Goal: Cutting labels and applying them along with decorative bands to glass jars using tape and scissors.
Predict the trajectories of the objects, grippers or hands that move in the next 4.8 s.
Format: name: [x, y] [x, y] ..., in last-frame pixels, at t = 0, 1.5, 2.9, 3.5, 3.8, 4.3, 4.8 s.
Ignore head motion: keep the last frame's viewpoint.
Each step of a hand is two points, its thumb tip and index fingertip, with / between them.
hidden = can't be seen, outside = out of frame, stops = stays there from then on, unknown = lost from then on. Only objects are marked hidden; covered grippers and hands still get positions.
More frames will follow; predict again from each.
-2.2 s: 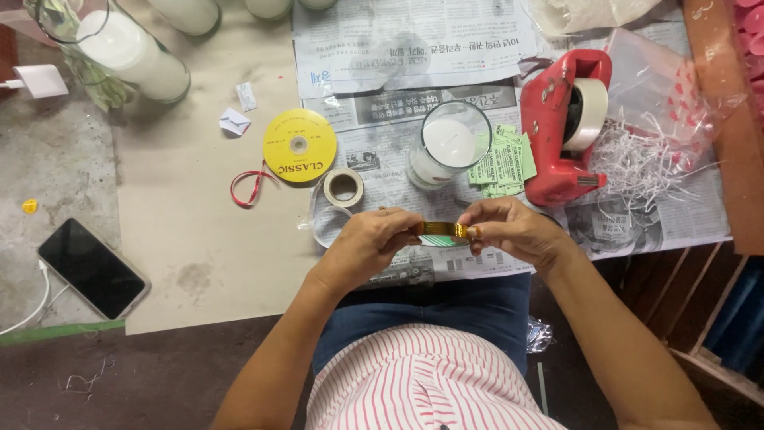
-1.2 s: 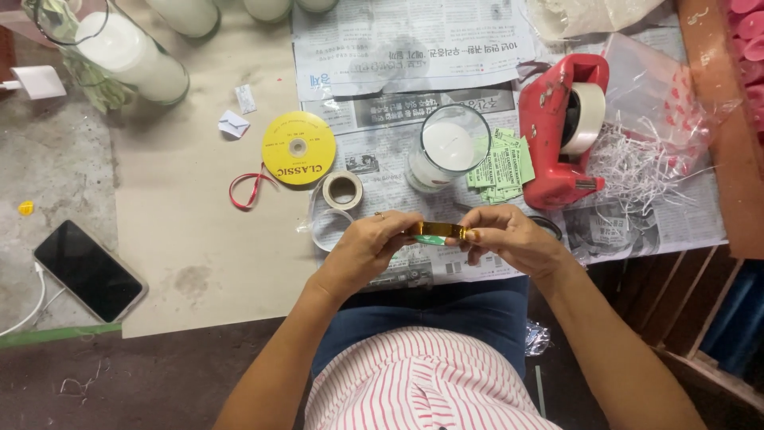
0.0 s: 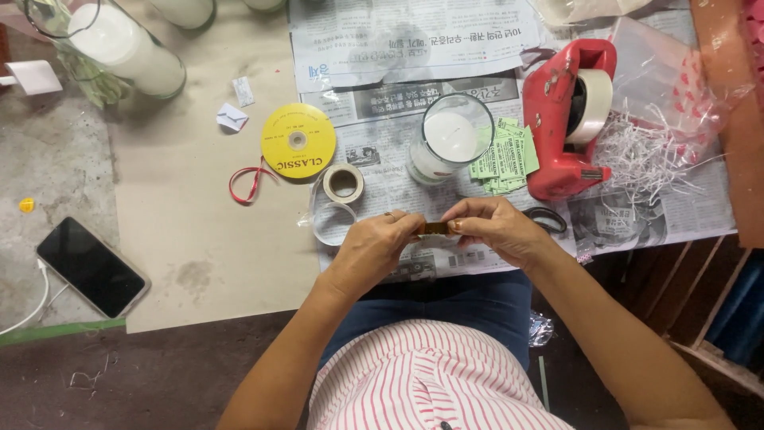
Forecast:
roll of gold tape: [434, 229] [427, 217] [435, 240] [430, 208] [389, 175] [347, 145] [349, 143]
left hand: [414, 233]/[419, 229] [439, 239]/[438, 235] [451, 260]/[449, 239] [447, 243]/[442, 240] [418, 202]/[395, 209] [379, 174]/[361, 182] [381, 169]/[363, 177]
right hand: [454, 226]/[444, 221] [464, 212]/[460, 216] [466, 234]/[462, 224] [482, 189]/[484, 190] [487, 177]/[488, 181] [506, 172]/[508, 174] [510, 169]/[511, 172]

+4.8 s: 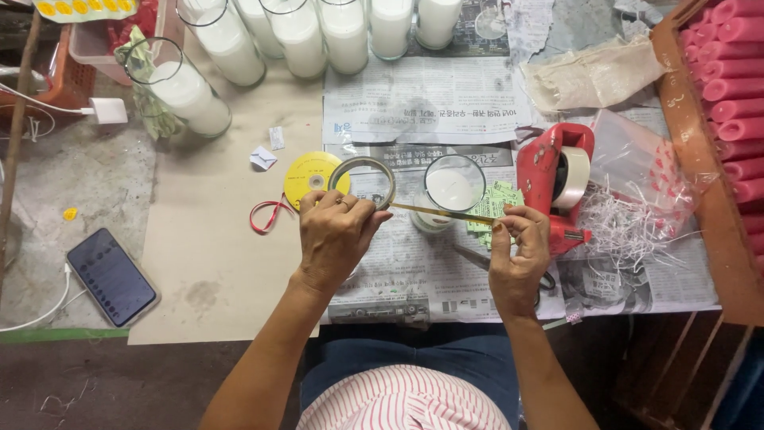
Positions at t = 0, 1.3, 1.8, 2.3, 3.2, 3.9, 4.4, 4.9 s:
roll of gold tape: [362, 186] [366, 178] [368, 188] [377, 229] [388, 260] [348, 179] [341, 195] [353, 230]
left hand: [386, 211]/[370, 216] [389, 207]/[376, 206] [389, 217]/[377, 217] [403, 254]/[387, 254] [427, 286]/[408, 294] [371, 209]/[354, 210] [367, 225]/[350, 227] [387, 254]/[367, 262]
right hand: [497, 221]/[499, 224] [492, 195]/[494, 195] [492, 188]/[493, 188] [444, 227]/[491, 186] [421, 213]/[474, 166] [419, 214]/[470, 171] [413, 207]/[468, 159] [414, 208]/[467, 166]

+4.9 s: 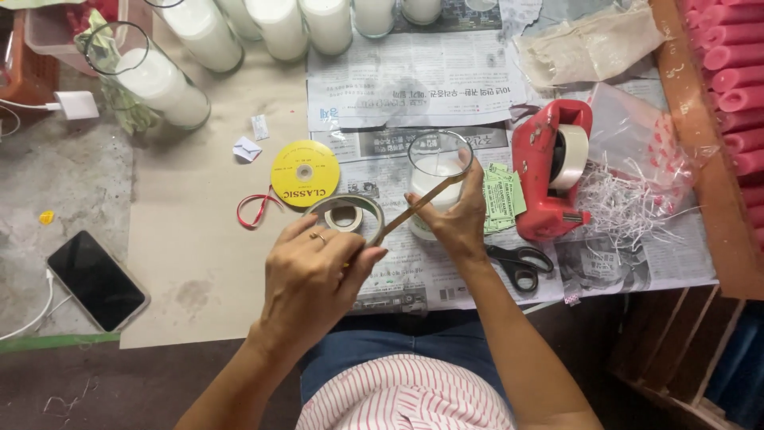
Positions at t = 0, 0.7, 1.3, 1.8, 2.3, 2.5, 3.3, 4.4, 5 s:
roll of gold tape: [344, 225] [342, 217] [363, 183] [391, 167] [400, 184] [367, 180] [360, 196] [343, 151] [394, 148]
glass jar with white candle: [438, 183] [439, 218] [449, 217] [452, 219] [448, 228] [421, 216] [433, 200] [439, 206] [442, 202]
left hand: [381, 248]/[360, 257] [361, 231]/[351, 236] [383, 197]/[370, 200] [411, 181]/[400, 182] [412, 204]/[401, 199] [388, 205]/[371, 202] [400, 214]/[380, 224] [369, 183]/[348, 184] [412, 178]/[393, 176]
right hand: [407, 195]/[462, 149] [421, 230]/[455, 171] [434, 236]/[463, 176] [438, 242]/[462, 179] [445, 268]/[451, 191] [429, 254]/[421, 178] [409, 238]/[449, 173] [404, 227]/[469, 180] [437, 243]/[452, 159]

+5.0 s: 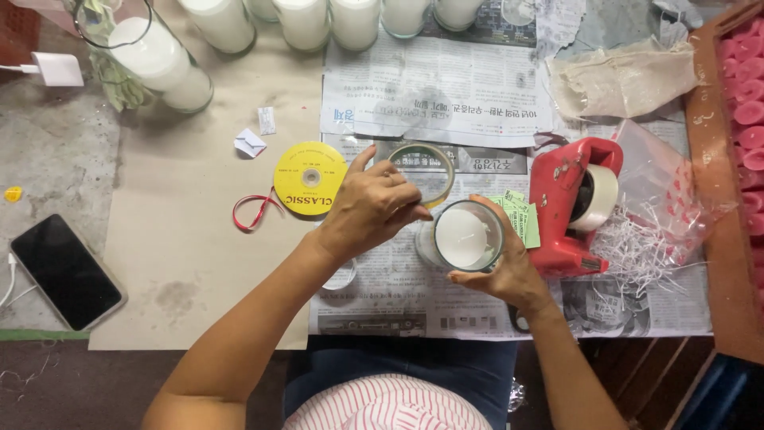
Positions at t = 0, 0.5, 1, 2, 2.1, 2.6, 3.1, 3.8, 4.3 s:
roll of gold tape: [419, 176] [412, 195] [384, 241] [415, 142] [428, 149] [395, 189] [384, 196] [374, 219] [394, 145]
glass jar with white candle: [461, 236] [469, 236] [455, 238] [455, 236] [453, 235] [436, 245] [442, 241] [450, 240] [448, 246]
left hand: [435, 211]/[413, 204] [438, 228]/[413, 226] [425, 266]/[403, 272] [428, 182]/[413, 172] [439, 186]/[424, 178] [407, 224]/[396, 217] [405, 234]/[388, 233] [392, 256]/[375, 257] [406, 188]/[391, 179]
right hand: [450, 279]/[477, 192] [445, 276]/[507, 206] [433, 280]/[473, 201] [430, 265]/[484, 203] [433, 267]/[482, 199] [443, 288]/[431, 202] [436, 280]/[469, 210] [412, 260]/[486, 220] [421, 271]/[483, 218]

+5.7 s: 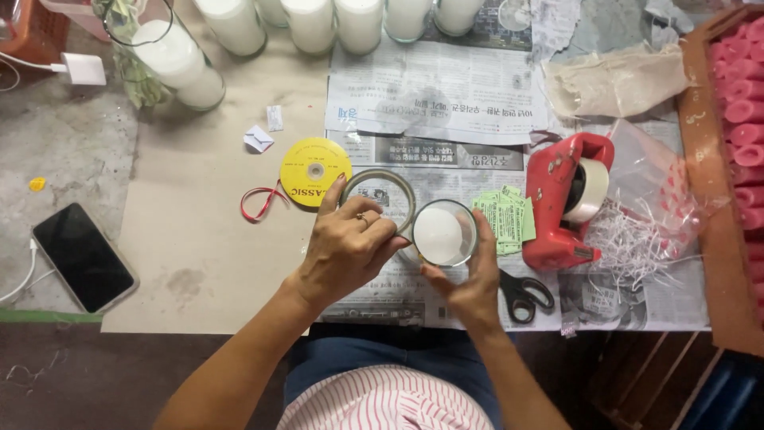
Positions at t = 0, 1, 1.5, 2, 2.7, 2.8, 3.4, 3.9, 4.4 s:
roll of gold tape: [377, 203] [371, 132] [406, 159] [380, 184] [375, 224] [376, 223] [380, 128] [429, 163] [396, 175]
left hand: [410, 239]/[387, 236] [383, 172]/[372, 166] [409, 196]/[405, 183] [399, 223]/[389, 216] [413, 247]/[396, 252] [411, 249]/[392, 255] [389, 164]/[378, 158] [426, 197]/[422, 185] [404, 207]/[393, 201]
right hand: [419, 273]/[480, 213] [405, 266]/[464, 206] [418, 287]/[452, 198] [449, 253]/[427, 189] [409, 243]/[473, 212] [407, 245]/[472, 212] [405, 254]/[470, 212] [438, 276]/[448, 193] [514, 261]/[475, 200]

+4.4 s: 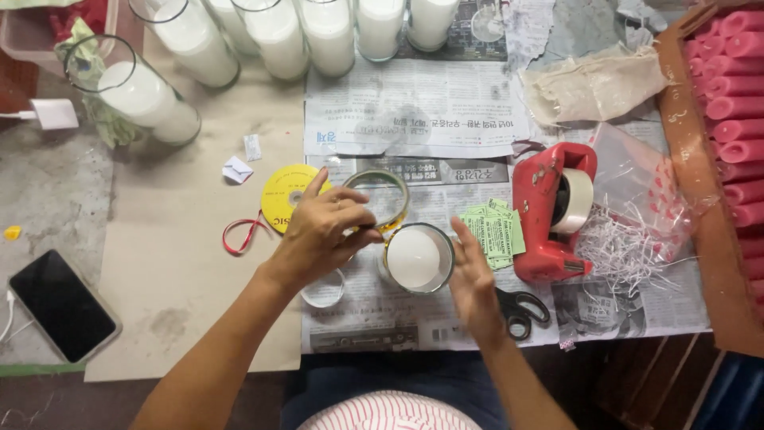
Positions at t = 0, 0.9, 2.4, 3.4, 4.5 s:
roll of gold tape: [374, 202] [341, 269] [331, 230] [320, 235] [318, 210]
glass jar with white candle: [415, 258] [403, 236] [405, 235] [405, 235] hidden
black-handled scissors: [510, 306] [510, 306] [491, 306] [514, 318] [418, 206]
left hand: [384, 234]/[372, 228] [385, 279]/[369, 291] [367, 246]/[341, 258] [366, 263]/[337, 259] [346, 246]/[341, 246]
right hand: [499, 285]/[458, 219] [393, 265]/[429, 201] [497, 322]/[501, 303] [541, 349]/[533, 310] [376, 231]/[409, 234]

